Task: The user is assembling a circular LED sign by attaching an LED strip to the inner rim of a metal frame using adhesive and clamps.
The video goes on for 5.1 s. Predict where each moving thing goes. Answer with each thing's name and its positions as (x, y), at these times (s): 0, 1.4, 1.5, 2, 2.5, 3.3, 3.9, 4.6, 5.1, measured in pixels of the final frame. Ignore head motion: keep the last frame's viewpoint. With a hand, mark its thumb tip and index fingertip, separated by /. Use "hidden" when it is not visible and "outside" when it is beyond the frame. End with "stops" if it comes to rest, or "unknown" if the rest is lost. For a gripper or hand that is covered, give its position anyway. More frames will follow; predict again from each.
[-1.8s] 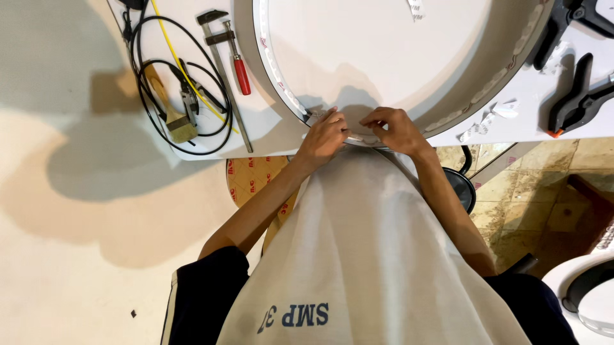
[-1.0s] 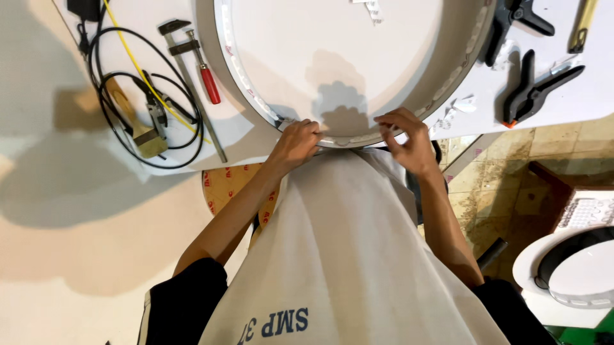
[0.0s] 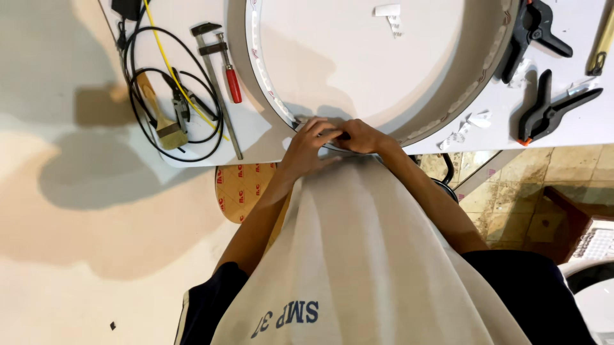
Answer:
white LED module strip: (334, 145) (330, 128) (334, 131) (333, 130) (343, 134) (328, 135) (336, 136) stops
left hand: (339, 156)/(341, 135) (336, 120)/(337, 126) (335, 119)/(337, 126) (337, 122)/(340, 124) (335, 125)/(342, 122) (329, 141)/(333, 115) (330, 144)/(335, 135) (336, 139)/(340, 133) (335, 140)/(339, 133)
right hand: (336, 144)/(335, 143) (338, 133)/(341, 128) (338, 131)/(340, 129) (341, 132)/(343, 131) (449, 200)/(461, 190) (338, 141)/(337, 134) (363, 130)/(356, 128) (355, 148)/(358, 148) (354, 151)/(357, 147)

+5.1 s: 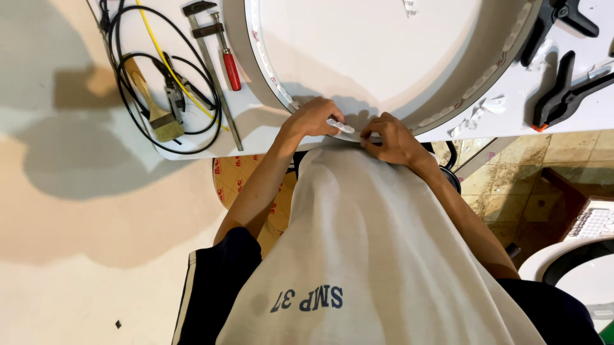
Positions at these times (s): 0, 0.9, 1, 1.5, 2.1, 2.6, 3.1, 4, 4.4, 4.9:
round metal sign frame: (390, 29) (390, 31) (390, 31) (388, 32) (391, 29) (390, 25) (388, 20) (388, 16) stops
white LED module strip: (341, 127) (351, 132) (352, 133) (353, 135) (355, 136) (354, 136) (353, 136) (354, 133) (353, 134) (348, 134)
right hand: (362, 145)/(364, 141) (367, 146)/(368, 145) (366, 146)/(368, 145) (365, 146)/(366, 145) (365, 145)/(366, 144) (371, 145)/(368, 146) (367, 144)/(364, 139) (368, 141)/(365, 142) (368, 141)/(365, 143) (360, 144)/(354, 131)

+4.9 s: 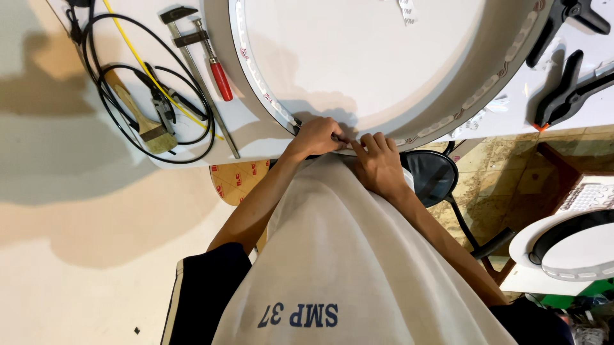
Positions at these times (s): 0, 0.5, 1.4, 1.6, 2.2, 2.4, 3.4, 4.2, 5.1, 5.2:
round metal sign frame: (389, 34) (388, 36) (391, 35) (391, 30) (386, 37) (386, 34) (384, 37) (347, 2) (333, 32) (340, 34)
white LED module strip: (346, 146) (343, 151) (331, 149) (331, 146) (332, 154) (331, 154) (326, 156) (220, 108) stops
left hand: (346, 144)/(342, 141) (341, 167)/(343, 147) (311, 170)/(250, 139) (326, 155)/(307, 145) (349, 154)/(321, 143) (341, 160)/(334, 142) (356, 171)/(321, 138) (283, 131)/(260, 112) (266, 144)/(236, 127) (258, 136)/(229, 115)
right hand: (359, 157)/(352, 144) (360, 158)/(353, 152) (337, 159)/(335, 143) (338, 155)/(338, 149) (361, 170)/(336, 147) (355, 164)/(331, 146) (355, 172)/(324, 156) (496, 61)/(486, 40) outside (494, 26)/(499, 6)

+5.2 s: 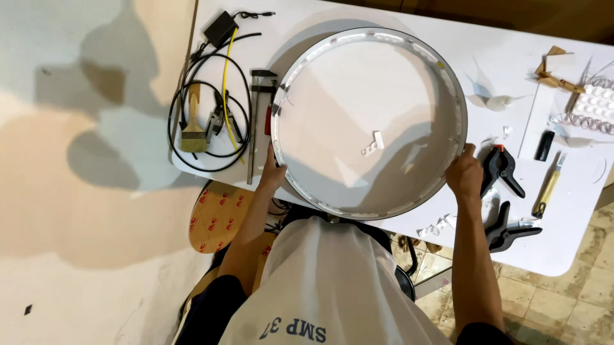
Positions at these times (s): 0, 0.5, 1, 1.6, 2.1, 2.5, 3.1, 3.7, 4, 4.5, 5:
round metal sign frame: (369, 125) (400, 140) (392, 127) (396, 125) (399, 111) (404, 116) stops
white LED module strip: (274, 127) (274, 127) (274, 127) (349, 34) (349, 36) stops
left hand: (283, 165)/(269, 143) (305, 112)/(301, 96) (306, 76)/(311, 58) (330, 53)/(329, 43) (329, 48)/(327, 47) stops
right hand: (460, 159)/(464, 150) (445, 219)/(474, 214) (427, 209)/(432, 199) (339, 72)/(338, 47) (340, 72)/(337, 43) (339, 66)/(338, 43) (338, 66)/(337, 46) (339, 68)/(337, 49) (351, 65)/(345, 52) (346, 61)/(344, 46) (346, 61)/(346, 43)

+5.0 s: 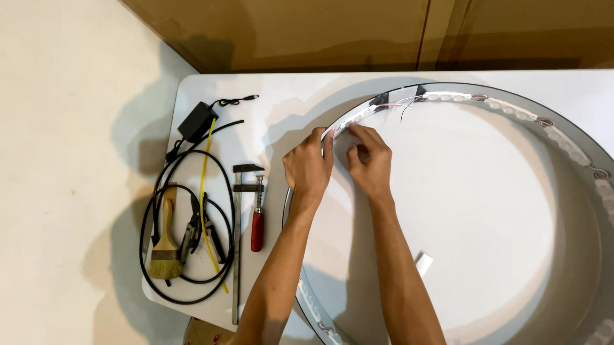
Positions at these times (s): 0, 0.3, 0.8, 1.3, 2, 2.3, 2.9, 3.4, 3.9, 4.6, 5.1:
right hand: (354, 147)/(350, 124) (350, 149)/(345, 124) (348, 127)/(360, 119) (354, 123)/(355, 125) (367, 115)/(359, 123) (339, 152)/(337, 139) (343, 154)/(336, 130) (342, 152)/(336, 135) (340, 151)/(336, 134) (341, 157)/(335, 133) (341, 159)/(336, 132)

